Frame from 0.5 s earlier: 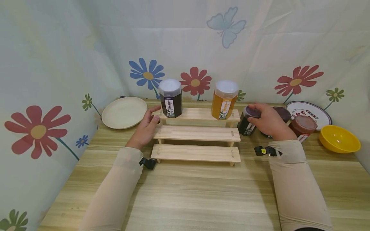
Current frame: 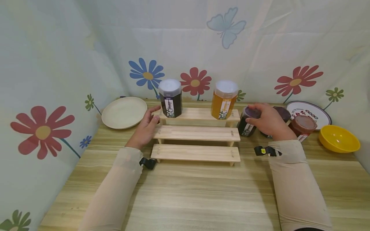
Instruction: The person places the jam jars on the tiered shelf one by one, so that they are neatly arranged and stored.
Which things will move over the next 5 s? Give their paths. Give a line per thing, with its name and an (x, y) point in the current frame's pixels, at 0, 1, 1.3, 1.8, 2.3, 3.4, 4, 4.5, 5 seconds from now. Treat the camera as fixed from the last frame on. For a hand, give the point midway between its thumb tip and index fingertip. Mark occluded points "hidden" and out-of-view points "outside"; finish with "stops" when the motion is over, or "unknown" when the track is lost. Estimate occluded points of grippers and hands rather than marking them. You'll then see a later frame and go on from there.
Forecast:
dark jam jar with light purple lid: (249, 121) (248, 123) (248, 124) (254, 122) (255, 125) (239, 126) (239, 126) (237, 125) (234, 125)
right hand: (242, 113) (242, 115) (241, 116) (245, 114) (246, 117) (235, 119) stops

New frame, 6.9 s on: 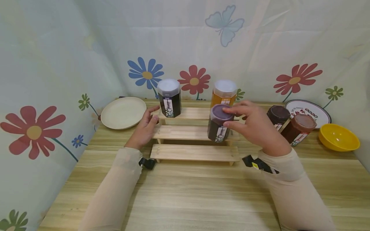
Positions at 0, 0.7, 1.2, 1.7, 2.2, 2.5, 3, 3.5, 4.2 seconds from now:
dark jam jar with light purple lid: (220, 123) (211, 123) (206, 122) (202, 122) (198, 122) stops
right hand: (219, 117) (210, 116) (204, 116) (201, 119) (198, 118) (196, 118) (198, 118) (241, 105) (271, 108)

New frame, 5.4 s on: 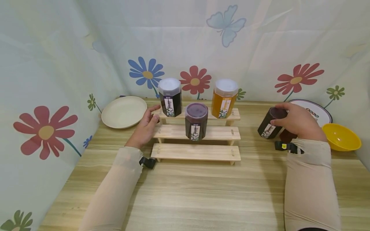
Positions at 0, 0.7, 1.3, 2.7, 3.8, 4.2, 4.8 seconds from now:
dark jam jar with dark purple lid: (272, 123) (268, 125) (261, 134) (232, 144) (222, 144) (215, 144) (208, 146)
right hand: (268, 115) (261, 117) (253, 126) (226, 138) (221, 139) (213, 140) (205, 142)

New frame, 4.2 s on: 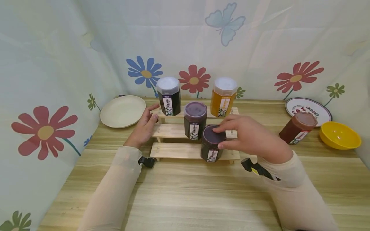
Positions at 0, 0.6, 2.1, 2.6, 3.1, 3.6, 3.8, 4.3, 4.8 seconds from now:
dark jam jar with dark purple lid: (212, 144) (205, 145) (197, 146) (192, 146) (190, 146) (190, 145) (188, 145) (182, 144) (178, 142)
right hand: (212, 139) (204, 142) (195, 142) (192, 143) (190, 144) (191, 145) (190, 145) (184, 141) (180, 140)

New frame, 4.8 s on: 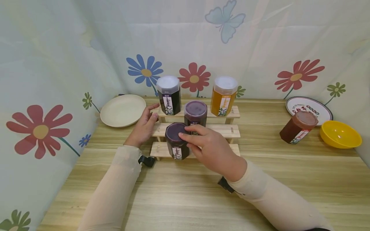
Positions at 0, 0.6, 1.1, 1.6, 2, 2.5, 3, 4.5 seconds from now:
dark jam jar with dark purple lid: (177, 141) (173, 141) (172, 141) stops
right hand: (180, 140) (177, 144) (176, 145) (174, 146) (172, 148) (202, 133) (231, 116) (269, 107)

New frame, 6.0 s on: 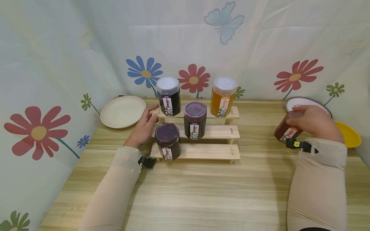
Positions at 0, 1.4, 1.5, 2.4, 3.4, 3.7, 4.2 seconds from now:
red jam jar: (288, 128) (281, 128) (280, 129) (269, 134) (249, 143) (245, 144) (239, 144)
right hand: (284, 115) (275, 119) (274, 119) (263, 125) (245, 136) (241, 138) (234, 139)

